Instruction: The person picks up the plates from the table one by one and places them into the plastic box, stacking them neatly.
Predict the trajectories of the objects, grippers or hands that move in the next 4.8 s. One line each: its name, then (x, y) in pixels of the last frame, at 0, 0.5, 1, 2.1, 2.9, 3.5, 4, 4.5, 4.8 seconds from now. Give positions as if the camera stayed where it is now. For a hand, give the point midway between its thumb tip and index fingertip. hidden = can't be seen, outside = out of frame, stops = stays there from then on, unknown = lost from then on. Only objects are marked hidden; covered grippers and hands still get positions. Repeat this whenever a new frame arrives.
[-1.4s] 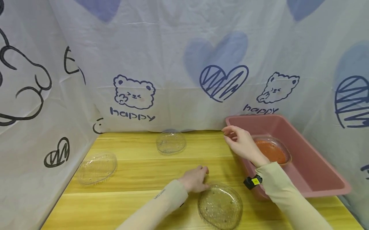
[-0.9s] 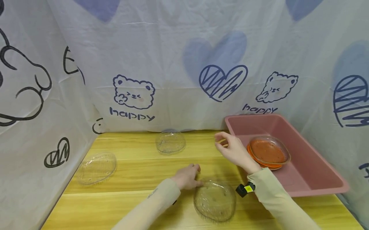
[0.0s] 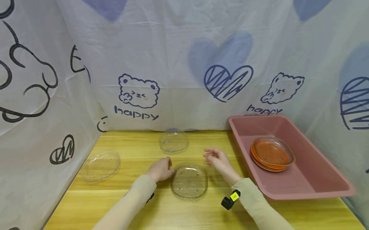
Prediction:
smoky transparent plate: (189, 181) (189, 181) (190, 181) (192, 176) (199, 161) (201, 161) (203, 158) (206, 154) (210, 149)
left hand: (174, 166) (177, 171) (176, 169) (181, 163) (185, 150) (187, 149) (187, 148) (185, 148) (189, 146)
right hand: (203, 152) (205, 156) (205, 158) (209, 159) (209, 152) (209, 150) (211, 150) (215, 147) (220, 143)

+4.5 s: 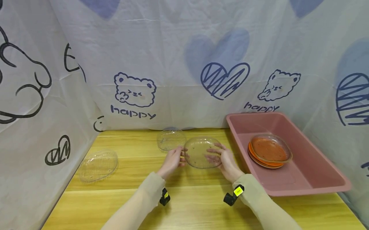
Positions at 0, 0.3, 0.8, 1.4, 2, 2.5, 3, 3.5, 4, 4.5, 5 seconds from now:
smoky transparent plate: (204, 153) (207, 148) (221, 138) (241, 131) (260, 132) (266, 135) (268, 138) (273, 142) (271, 145) stops
left hand: (183, 146) (186, 144) (198, 141) (214, 140) (233, 146) (246, 160) (248, 164) stops
right hand: (213, 145) (218, 141) (229, 132) (250, 127) (267, 128) (270, 132) (273, 133) (277, 135) (279, 136) stops

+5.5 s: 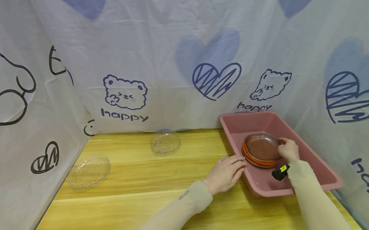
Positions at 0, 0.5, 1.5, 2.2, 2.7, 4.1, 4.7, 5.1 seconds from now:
left hand: (241, 164) (241, 164) (241, 164) (241, 164) (235, 161) (168, 151) (167, 154) (166, 158)
right hand: (274, 141) (274, 142) (273, 146) (273, 146) (273, 141) (196, 132) (189, 148) (188, 153)

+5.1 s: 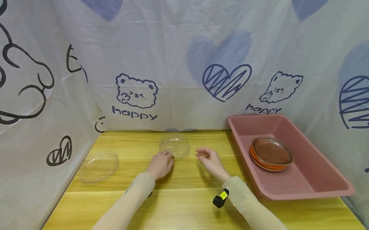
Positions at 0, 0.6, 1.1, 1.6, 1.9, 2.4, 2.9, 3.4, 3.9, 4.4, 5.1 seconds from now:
clear plastic plate: (175, 147) (176, 160) (177, 164) (176, 164) (176, 164) (176, 164) (177, 163) (176, 163) (176, 163) (180, 157) (196, 151)
left hand: (174, 157) (174, 167) (170, 157) (161, 155) (162, 161) (162, 163) (163, 157) (164, 154) (165, 155) (169, 150) (182, 143)
right hand: (195, 153) (191, 155) (191, 154) (193, 154) (193, 155) (193, 156) (195, 155) (197, 155) (198, 155) (201, 152) (207, 144)

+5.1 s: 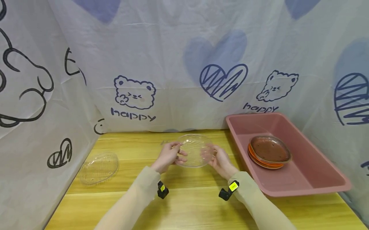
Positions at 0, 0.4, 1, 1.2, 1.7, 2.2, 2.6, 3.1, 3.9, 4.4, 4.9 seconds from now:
clear plastic plate: (194, 150) (198, 151) (199, 155) (200, 156) (203, 153) (213, 143) (232, 136) (253, 134) (266, 138) (271, 140) (275, 141)
left hand: (181, 143) (184, 143) (187, 148) (188, 148) (188, 144) (192, 135) (203, 131) (225, 137) (243, 158) (245, 163) (245, 163)
right hand: (205, 144) (208, 144) (207, 148) (206, 149) (208, 147) (219, 137) (236, 131) (256, 131) (268, 134) (274, 135) (278, 135)

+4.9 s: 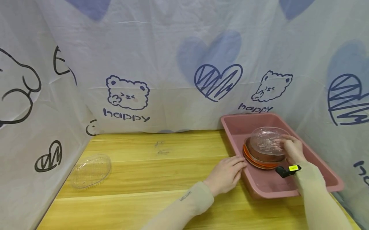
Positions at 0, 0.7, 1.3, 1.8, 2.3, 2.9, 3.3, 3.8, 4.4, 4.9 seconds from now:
clear plastic plate: (270, 141) (266, 145) (265, 146) (265, 147) stops
right hand: (273, 136) (269, 138) (269, 138) (271, 137) (274, 136) (273, 146) (274, 147) (274, 147) (274, 147) (272, 139)

